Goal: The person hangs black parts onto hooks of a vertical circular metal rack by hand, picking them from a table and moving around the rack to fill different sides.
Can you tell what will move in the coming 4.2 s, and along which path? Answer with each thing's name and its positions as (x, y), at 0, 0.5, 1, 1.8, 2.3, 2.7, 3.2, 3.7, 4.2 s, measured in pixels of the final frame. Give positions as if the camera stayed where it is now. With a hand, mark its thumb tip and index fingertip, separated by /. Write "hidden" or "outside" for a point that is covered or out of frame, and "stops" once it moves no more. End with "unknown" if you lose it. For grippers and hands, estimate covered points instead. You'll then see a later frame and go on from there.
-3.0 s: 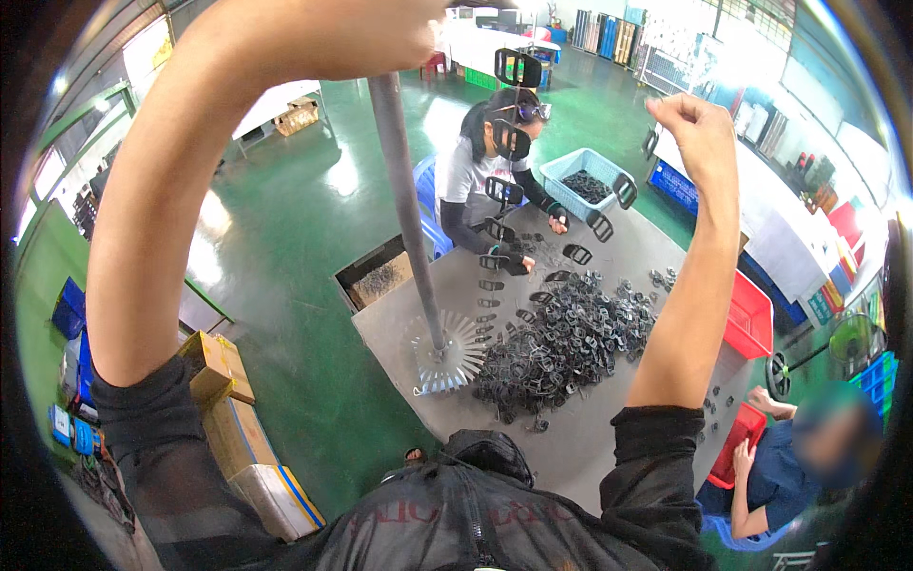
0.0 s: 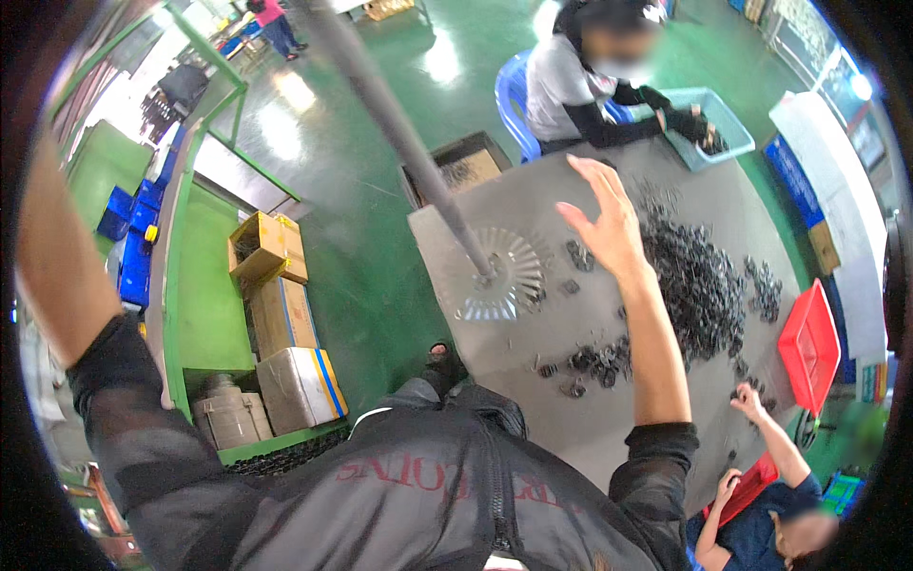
empty metal rack with slotted discs: hidden (267, 41) (228, 50) (286, 80) (248, 84) (237, 94) (236, 109) (285, 180) (285, 180)
right hand: (561, 211)/(572, 160) (319, 68)/(331, 70) (205, 66)/(210, 66) (284, 104)/(286, 102) (278, 109)/(281, 102) (266, 126)/(267, 116) (273, 136)/(274, 125) (380, 193)/(385, 197) (366, 269)/(373, 271)

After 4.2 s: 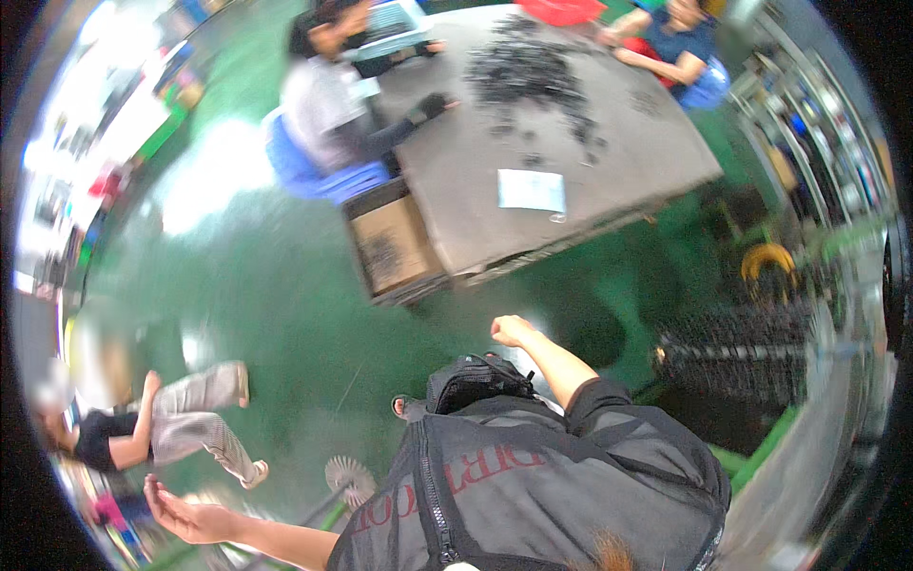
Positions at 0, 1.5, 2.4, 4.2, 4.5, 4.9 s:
metal rack loaded with black buckles: (742, 364) (772, 377) (748, 338) hidden hidden hidden
light blue face mask: (531, 190) (531, 190) (535, 189) (513, 201) (531, 209) (527, 217)
left hand: (156, 496)/(147, 483) (675, 108)/(681, 111) (525, 195)/(521, 182) (504, 206)/(518, 194) (495, 214)/(510, 205) (488, 225)/(504, 218)
right hand: (494, 338)/(492, 334) (868, 347)/(866, 347) (825, 282)/(824, 275) unknown

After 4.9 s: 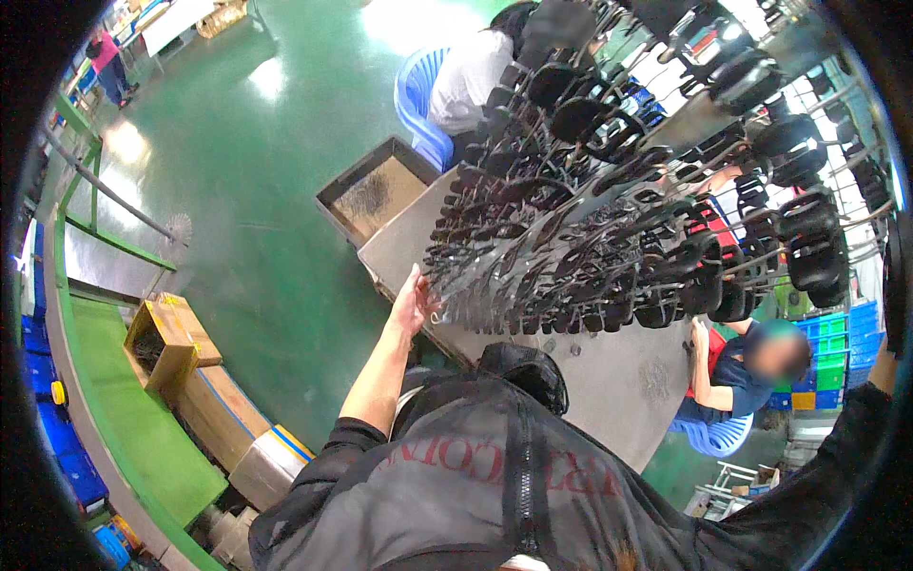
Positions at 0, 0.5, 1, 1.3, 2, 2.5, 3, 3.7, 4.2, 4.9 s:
metal rack loaded with black buckles: hidden (654, 117) (803, 256) (779, 220) (798, 236) (818, 258) (831, 264) (844, 309) (825, 290) (838, 272)
light blue face mask: (441, 295) (466, 315) stops
string of black buckles: hidden hidden hidden hidden (799, 210) (767, 230) hidden hidden hidden hidden
string of black buckles: hidden hidden hidden hidden hidden hidden hidden (796, 241) (797, 256) (734, 213)
left hand: (414, 262)/(432, 276) (176, 203)/(100, 129) unknown

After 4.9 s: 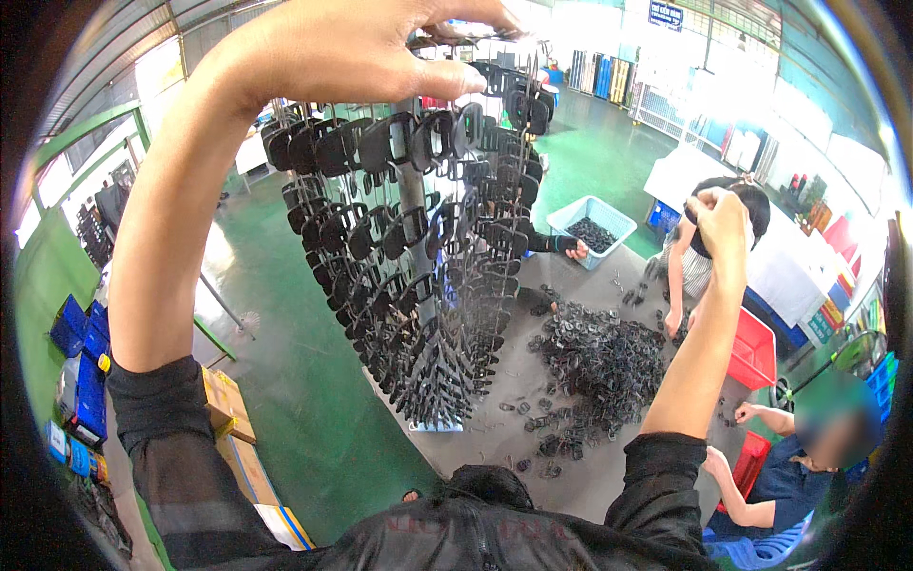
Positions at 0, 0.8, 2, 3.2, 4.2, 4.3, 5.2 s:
metal rack loaded with black buckles: (414, 228) (431, 241) (429, 237) (431, 238) (419, 241) (423, 242) (440, 242)
left hand: (502, 99)/(499, 14) (489, 62)/(532, 59) (469, 62)/(528, 57) (493, 45)/(526, 53) (501, 66)/(526, 39) (509, 68)/(529, 45) (500, 55)/(518, 50)
right hand: (693, 194)/(700, 190) (565, 81)/(562, 75) (554, 70)/(551, 63) (550, 74)/(550, 64) (647, 149)/(652, 135) (633, 136)/(638, 118) (629, 92)/(613, 76)

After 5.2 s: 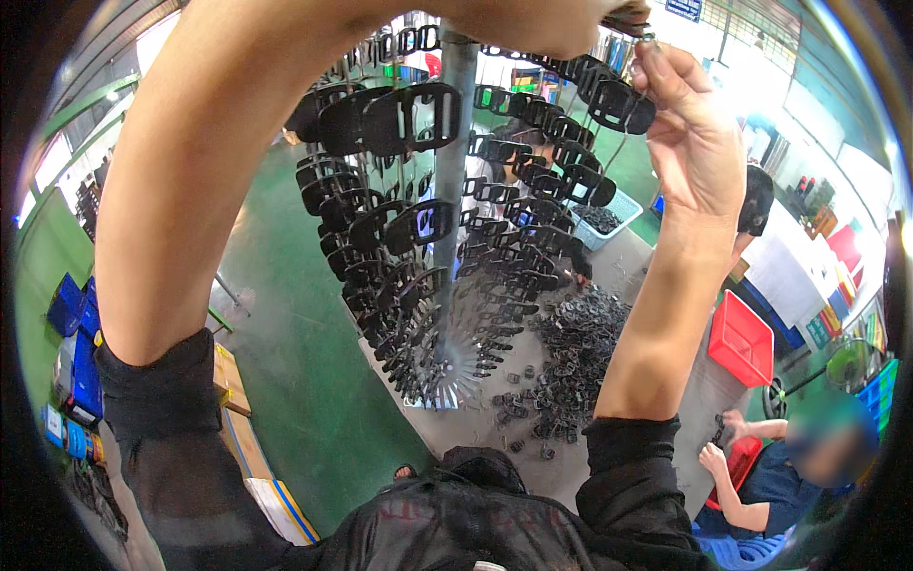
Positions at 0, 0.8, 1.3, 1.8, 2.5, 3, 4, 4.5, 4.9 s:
metal rack loaded with black buckles: (447, 207) (441, 173) (446, 183) (412, 183) (434, 198) (435, 204) (436, 200) (448, 197) (445, 197)
string of black buckles: hidden hidden hidden hidden (542, 200) (554, 230) (558, 239) (562, 248) (557, 248)
left hand: (528, 0)/(546, 2) (551, 13)/outside outside/(524, 17) outside (542, 19)/(594, 20) (523, 9)/(523, 10) (515, 6)/(517, 11) outside/(540, 9) outside/(579, 8)
right hand: (659, 66)/(641, 48) (645, 88)/(650, 79) (638, 47)/(620, 52) (668, 111)/(678, 102) (585, 33)/(589, 36) (600, 37)/(584, 44) (622, 47)/(597, 42) (658, 59)/(628, 46) (659, 54)/(628, 45)

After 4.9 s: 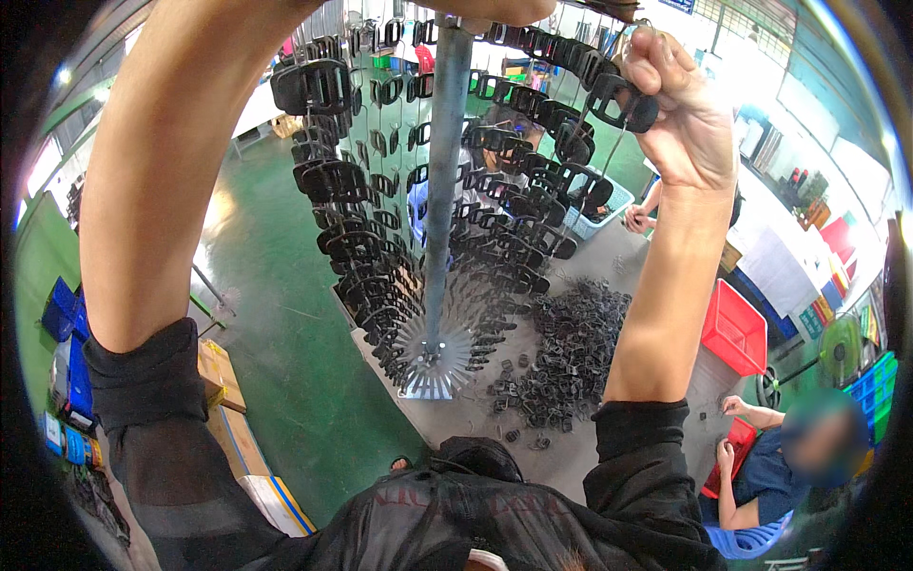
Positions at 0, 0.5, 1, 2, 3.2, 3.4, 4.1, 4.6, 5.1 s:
metal rack loaded with black buckles: (441, 193) (446, 187) (457, 184) (439, 191) (454, 168) (450, 158) (471, 73) (489, 142) (476, 163)
string of black buckles: hidden hidden hidden hidden (588, 200) (593, 194) (635, 201) (603, 193) (604, 197)
right hand: (664, 46)/(632, 34) (669, 45)/(637, 36) (635, 42)/(616, 40) (596, 46)/(598, 40) (617, 43)/(620, 40) (638, 17)/(622, 14) outside (650, 34)/(630, 23) (635, 38)/(625, 31)

